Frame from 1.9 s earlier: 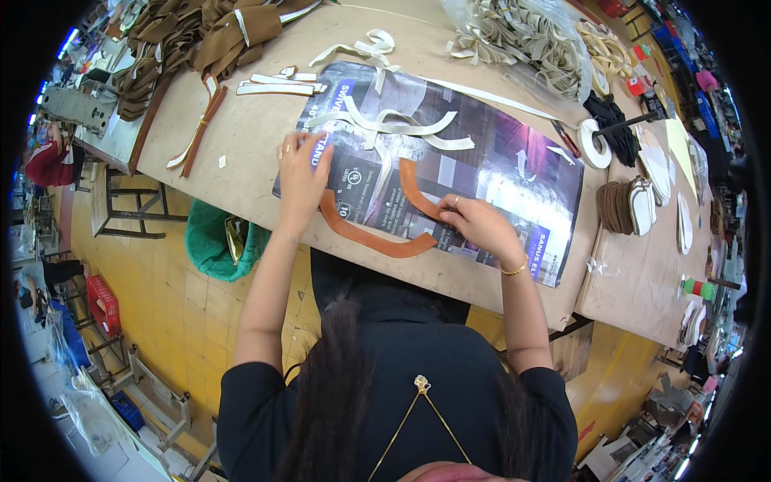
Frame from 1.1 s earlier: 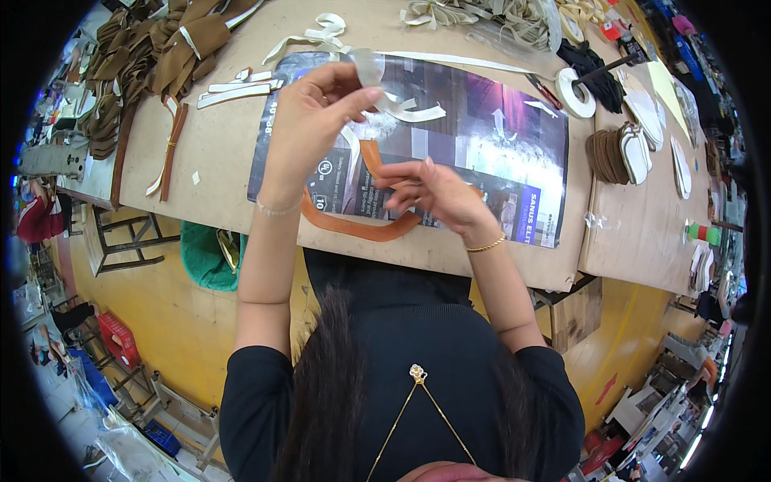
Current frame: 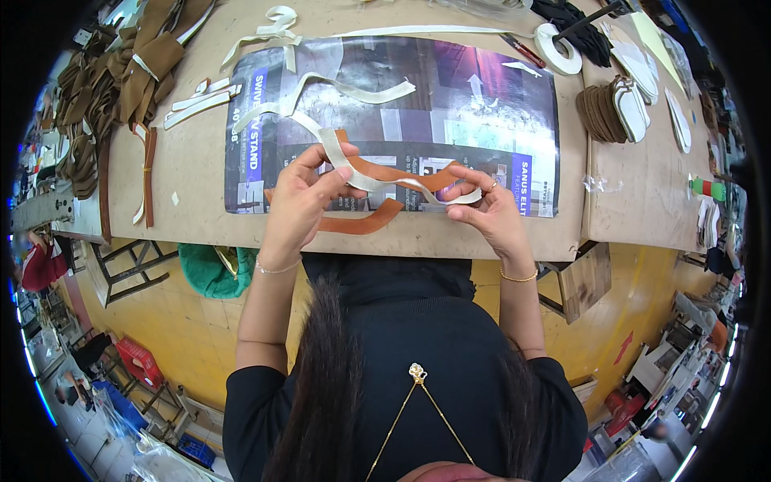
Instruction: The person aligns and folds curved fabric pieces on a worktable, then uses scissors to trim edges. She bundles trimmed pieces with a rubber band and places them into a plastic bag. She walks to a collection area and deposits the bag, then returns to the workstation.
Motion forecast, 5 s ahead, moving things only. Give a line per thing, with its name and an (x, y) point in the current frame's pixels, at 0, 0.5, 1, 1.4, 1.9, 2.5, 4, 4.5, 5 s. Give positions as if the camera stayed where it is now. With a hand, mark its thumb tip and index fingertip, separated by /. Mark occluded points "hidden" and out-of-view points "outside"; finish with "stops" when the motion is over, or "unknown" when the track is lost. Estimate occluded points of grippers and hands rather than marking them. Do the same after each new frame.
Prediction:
curved white fabric strip: (398, 183) (387, 160) (383, 178) (384, 176) (384, 177) (384, 176) (385, 172) (386, 172) (395, 173)
left hand: (348, 166)/(355, 151) (351, 143)/(352, 137) (340, 148)/(333, 156) (337, 147)/(331, 153) (338, 149)/(329, 153) (339, 148)/(327, 153) (344, 190)/(361, 165) (366, 202)/(373, 172) (385, 210)/(387, 170)
right hand: (451, 199)/(451, 172) (437, 172)/(432, 170) (416, 188)/(423, 186) (416, 182)/(426, 181) (416, 180)/(425, 180) (415, 178)/(424, 178) (419, 169)/(420, 170) (414, 174)/(418, 170) (411, 177)/(416, 175)

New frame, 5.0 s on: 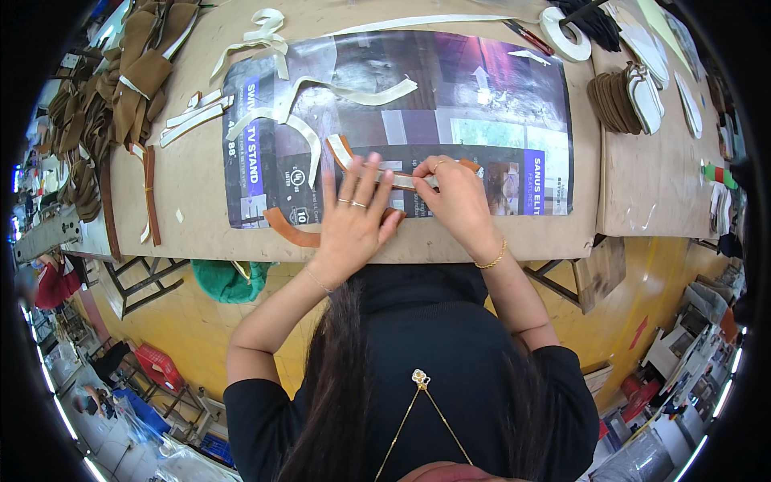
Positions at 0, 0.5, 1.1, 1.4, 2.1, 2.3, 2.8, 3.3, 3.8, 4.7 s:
curved brown leather piece: (401, 188) (401, 188) (401, 188) (401, 188) (401, 188) (401, 188) (401, 188) (401, 188) (401, 188) (423, 205)
curved white fabric strip: (401, 181) (415, 183) (410, 184) (399, 178) (403, 179) (401, 180) (398, 183) (398, 183) (398, 183) (423, 200)
red-handled thread snips: (529, 37) (529, 37) (529, 37) (529, 37) (529, 37) (529, 37) (529, 37) (529, 37) (529, 37) (535, 56)
left hand: (394, 215)/(393, 174) (410, 222)/(406, 180) (418, 223)/(427, 189) (438, 227)/(437, 186) (439, 228)/(441, 191) (437, 235)/(439, 195) (387, 218)/(381, 181) (369, 210)/(369, 175) (353, 186)/(344, 164) (368, 137)/(372, 135)
right hand: (418, 180)/(424, 177) (452, 180)/(455, 175) (449, 180)/(453, 174) (451, 179)/(456, 172) (468, 162)/(482, 154) (448, 180)/(473, 160) (401, 234)/(401, 183) (405, 236)/(403, 182) (450, 162)/(449, 146) (527, 78)/(537, 80)

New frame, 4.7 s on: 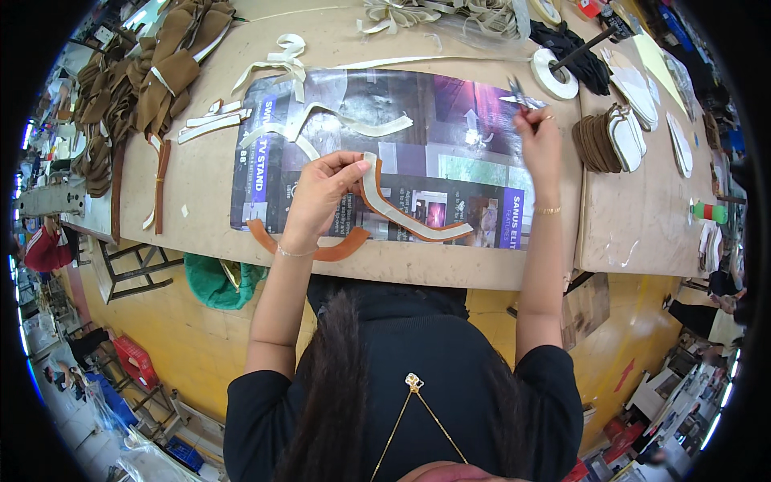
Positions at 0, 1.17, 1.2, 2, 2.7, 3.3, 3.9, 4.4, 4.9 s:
curved brown leather piece: (404, 224) (399, 233) (400, 233) (400, 228) (401, 230) (408, 223) (370, 210) (369, 226) (365, 203)
curved white fabric strip: (405, 221) (402, 228) (403, 228) (402, 224) (402, 226) (409, 219) (370, 206) (368, 223) (364, 198)
red-handled thread snips: (523, 99) (408, 181) (408, 181) (413, 177) (413, 177) (510, 185) (490, 229) (486, 234) (474, 244)
left hand: (363, 162)/(368, 161) (376, 178)/(386, 174) (377, 178)/(387, 175) (378, 172)/(386, 167) (379, 174)/(386, 171) (407, 204)/(404, 174) (436, 234)/(432, 214) (425, 252)/(420, 242) (436, 230)/(430, 229)
right hand: (514, 119)/(523, 121) (412, 191)/(415, 173) (412, 190)/(415, 173) (417, 185)/(418, 170) (415, 185)/(416, 172) (511, 191)/(499, 188) (479, 236)/(487, 226) (477, 244)/(482, 235) (459, 248)/(468, 243)

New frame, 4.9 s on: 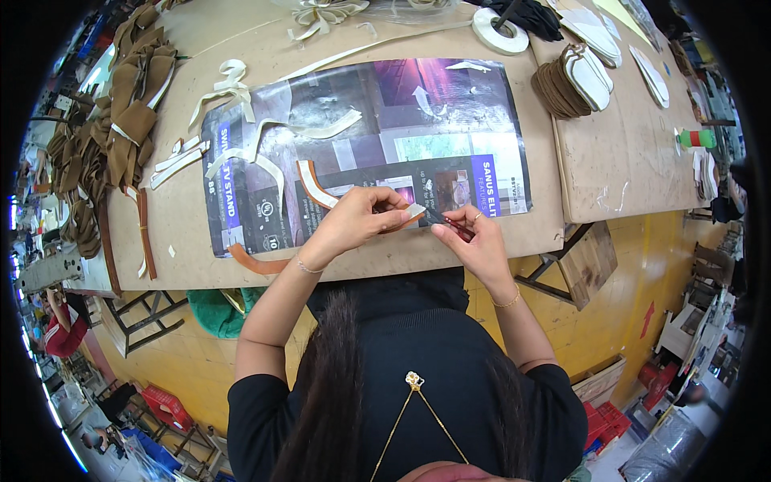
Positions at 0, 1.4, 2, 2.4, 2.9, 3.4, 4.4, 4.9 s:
curved brown leather piece: (331, 205) (333, 206) (334, 205) (339, 202) (396, 193) (359, 193) stops
curved white fabric strip: (331, 200) (334, 201) (335, 200) (339, 197) (399, 196) (357, 192) stops
curved white fabric strip: (260, 159) (260, 159) (260, 159) (260, 159) (260, 159) (268, 151) (269, 159) (428, 168)
red-handled thread snips: (446, 222) (440, 218) (439, 215) (426, 202) (474, 171) (438, 122) (294, 96) (469, 128)
left hand: (407, 215)/(404, 216) (411, 217)/(407, 214) (410, 217)/(406, 213) (411, 214)/(407, 202) (330, 209)/(325, 199) (219, 170)/(210, 167) (258, 217)/(253, 204) (344, 252)/(337, 248)
right hand: (436, 229)/(446, 221) (426, 220)/(439, 218) (427, 217)/(437, 214) (418, 206)/(425, 210) (451, 174)/(463, 178) (424, 127)/(425, 120) (257, 119)/(263, 124) (435, 126)/(428, 129)

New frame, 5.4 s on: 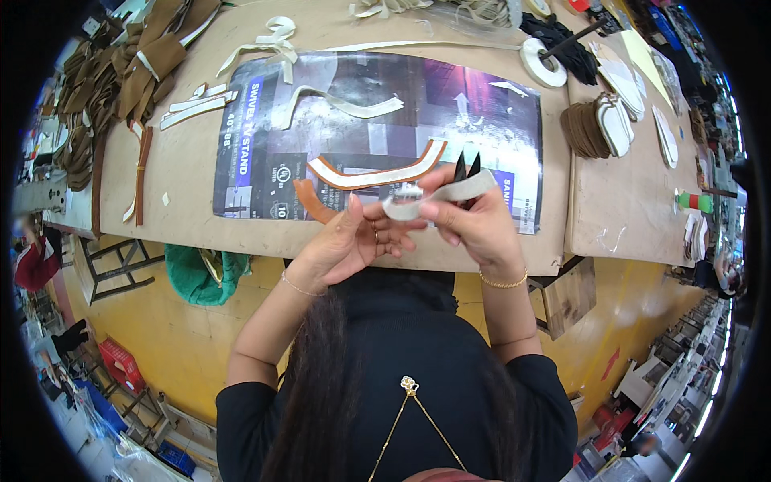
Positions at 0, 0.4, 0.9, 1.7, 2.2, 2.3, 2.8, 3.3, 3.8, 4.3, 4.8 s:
curved brown leather piece: (325, 214) (344, 215) stops
curved white fabric strip: (436, 199) (365, 237) (361, 235) (370, 230) (364, 227) (364, 226) (363, 226) (357, 225) stops
red-handled thread snips: (466, 178) (415, 230) (410, 221) (406, 219) (392, 215) stops
left hand: (355, 190)/(403, 209) (312, 225)/(311, 220) (308, 210)/(305, 212) (332, 221)/(328, 218) (325, 223)/(317, 216) (325, 222)/(318, 216) (325, 219)/(318, 214) (321, 211)/(309, 211) (322, 210)/(310, 207) (308, 199)/(299, 200) (308, 199)/(300, 184)
right hand: (425, 206)/(423, 185) (390, 242)/(391, 241) (388, 232)/(391, 230) (378, 231)/(392, 232) (379, 228)/(386, 226) stops

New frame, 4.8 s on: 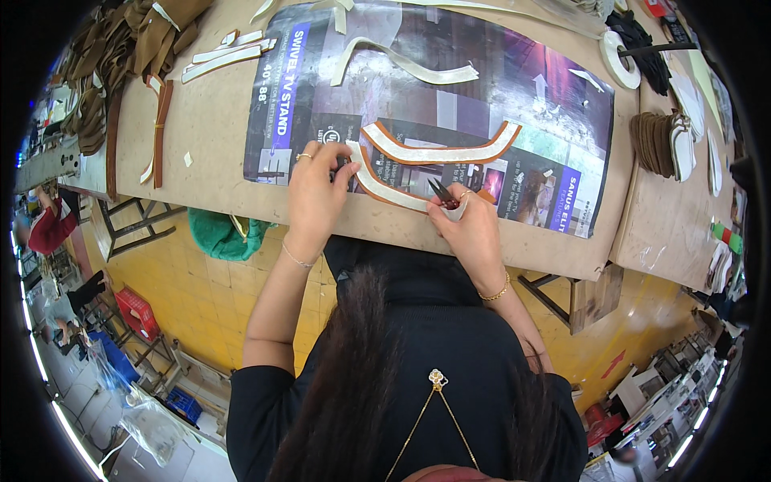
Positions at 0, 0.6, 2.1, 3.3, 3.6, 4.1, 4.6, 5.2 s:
curved brown leather piece: (401, 205) (401, 205) (401, 205) (399, 208) (399, 208) (388, 206) stops
curved white fabric strip: (404, 200) (387, 190) (412, 208) (400, 204) (400, 204) (388, 202) stops
red-handled thread snips: (445, 195) (451, 194) (498, 214) (510, 215) (508, 219) (510, 224) (501, 226) (503, 226)
left hand: (355, 166)/(347, 149) (407, 231)/(422, 201) (434, 247)/(453, 217) (469, 220)/(470, 197) (467, 217)/(470, 198) (474, 220)/(468, 214) (473, 228)/(468, 223) (474, 227)/(470, 222)
right hand: (433, 206)/(440, 205) (438, 207)/(447, 206) (476, 208)/(484, 202) (498, 219)/(513, 205) (496, 222)/(512, 212) (493, 227)/(506, 217) (482, 229)/(498, 218) (488, 231)/(503, 223)

